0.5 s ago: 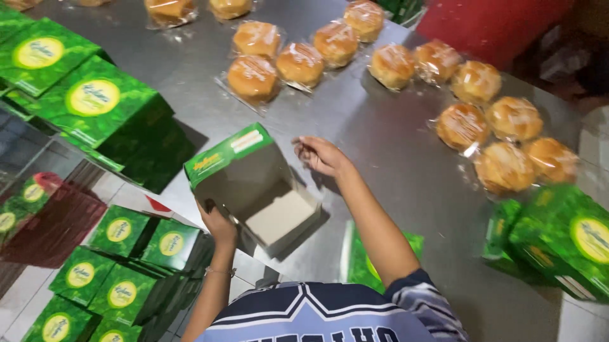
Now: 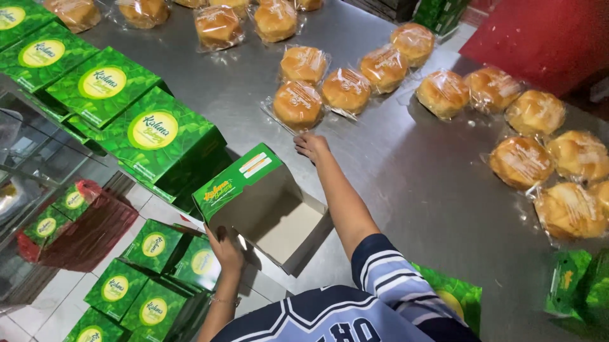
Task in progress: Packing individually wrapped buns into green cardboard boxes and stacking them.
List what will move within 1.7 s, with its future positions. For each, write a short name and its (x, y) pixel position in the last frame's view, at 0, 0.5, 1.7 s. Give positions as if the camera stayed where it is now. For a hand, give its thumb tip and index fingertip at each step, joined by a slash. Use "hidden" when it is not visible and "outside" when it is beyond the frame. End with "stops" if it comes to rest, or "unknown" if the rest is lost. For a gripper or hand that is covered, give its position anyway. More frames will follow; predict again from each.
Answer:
open green cardboard box: (264, 208) (272, 219) (337, 213)
plastic-wrapped bun: (297, 105) (345, 170) (593, 245)
left hand: (222, 227)/(216, 211) (231, 215)/(230, 203) (290, 215)/(292, 197)
right hand: (302, 131)/(300, 135) (379, 139)/(374, 143) (555, 248)/outside

